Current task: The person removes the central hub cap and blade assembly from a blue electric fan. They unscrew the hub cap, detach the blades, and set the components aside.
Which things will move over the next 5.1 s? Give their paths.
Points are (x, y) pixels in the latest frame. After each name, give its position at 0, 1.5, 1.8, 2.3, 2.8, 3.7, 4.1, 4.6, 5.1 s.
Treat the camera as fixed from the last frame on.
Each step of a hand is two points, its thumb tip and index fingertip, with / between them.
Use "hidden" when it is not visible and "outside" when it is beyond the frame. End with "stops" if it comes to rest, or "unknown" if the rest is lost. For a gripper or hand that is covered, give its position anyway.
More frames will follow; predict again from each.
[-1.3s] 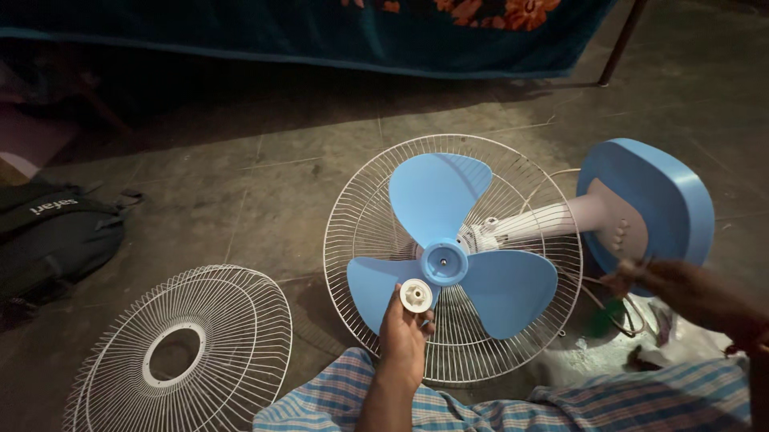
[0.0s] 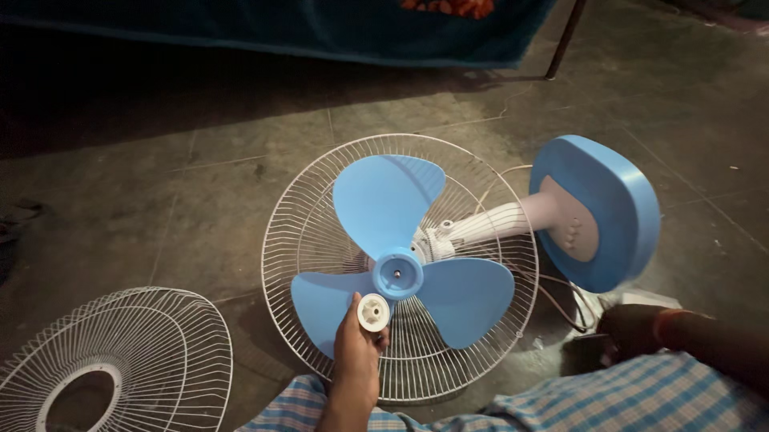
white round hub cap: (374, 312) (381, 319) (390, 322) (391, 326) (389, 327) (381, 330) (369, 329) (355, 332) (360, 331)
green and yellow screwdriver: hidden (437, 331) (440, 338) (449, 336) (431, 346) (424, 332) (414, 344) (431, 332) (422, 339)
left hand: (353, 300)/(374, 312) (365, 308)/(384, 311) (370, 312)/(387, 310) (379, 312)/(394, 319) (374, 315)/(388, 312) (368, 317)/(382, 316) (356, 309)/(371, 313) (344, 318)/(367, 318) (347, 316)/(373, 313)
right hand: (608, 366)/(611, 353) (425, 329)/(414, 326) (427, 346)/(418, 336) (445, 346)/(421, 332) (437, 366)/(426, 337) (437, 346)/(427, 330) (423, 346)/(420, 350) (436, 346)/(432, 331) (430, 354)/(424, 337)

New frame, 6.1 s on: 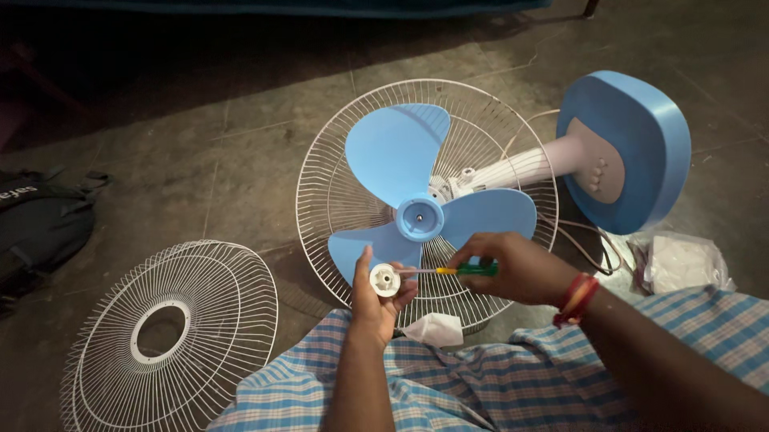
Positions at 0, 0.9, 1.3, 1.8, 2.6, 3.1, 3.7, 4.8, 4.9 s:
green and yellow screwdriver: (448, 271) (430, 279) (430, 287) (432, 280) (439, 271) (421, 293) (425, 291) (428, 281) (428, 285)
left hand: (365, 255)/(398, 270) (385, 261)/(404, 268) (389, 264)/(405, 277) (380, 261)/(396, 265) (366, 258)/(377, 269) (366, 258)/(376, 266) (355, 257)/(375, 268) (367, 256)/(390, 265) (376, 257)/(399, 267)
right hand: (462, 289)/(447, 268) (445, 300)/(437, 282) (441, 303)/(433, 287) (441, 296)/(434, 281) (453, 289)/(444, 273) (431, 308)/(424, 292) (439, 306)/(431, 293) (438, 297)/(433, 282) (439, 300)/(434, 284)

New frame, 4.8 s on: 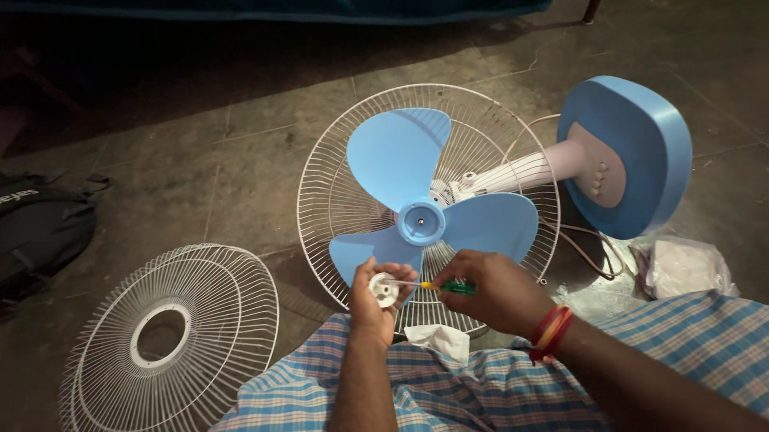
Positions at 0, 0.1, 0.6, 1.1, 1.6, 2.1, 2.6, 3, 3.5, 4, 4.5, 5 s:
white round hub cap: (383, 289) (390, 292) (389, 293) (374, 284) (382, 284) (388, 292) (373, 290) (373, 286) (380, 295) (358, 287) (374, 288) (363, 287)
green and yellow screwdriver: (430, 286) (430, 289) (436, 296) (434, 285) (424, 289) (416, 304) (439, 292) (421, 295) (424, 305) (424, 284) (419, 294) (421, 297)
left hand: (369, 260)/(392, 269) (378, 261)/(401, 271) (379, 261)/(399, 278) (354, 255)/(374, 272) (375, 262)/(384, 254) (389, 263)/(402, 270) (361, 259)/(377, 267) (356, 258)/(367, 272) (365, 257)/(370, 280) (311, 266)/(350, 251) (360, 248)/(376, 249) (325, 255)/(349, 263)
right hand: (440, 301)/(435, 286) (441, 304)/(436, 288) (447, 292)/(437, 296) (452, 285)/(442, 285) (442, 308)/(423, 289) (435, 322)/(418, 305) (456, 304)/(440, 291) (438, 311)/(424, 292) (436, 303)/(423, 305) (438, 295)/(434, 285) (431, 308)/(424, 298) (436, 285)/(421, 291)

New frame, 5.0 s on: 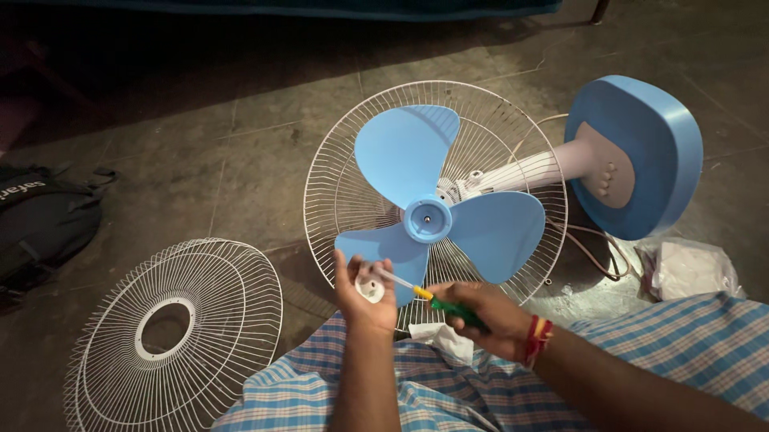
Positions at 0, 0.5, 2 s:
white round hub cap: (369, 286) (377, 274) (388, 281)
green and yellow screwdriver: (428, 296) (434, 255) (429, 285)
left hand: (331, 252)/(355, 261) (358, 258)/(367, 257) (388, 257)/(392, 259)
right hand: (442, 285)/(428, 291) (459, 272)/(447, 252) (443, 288)/(446, 288)

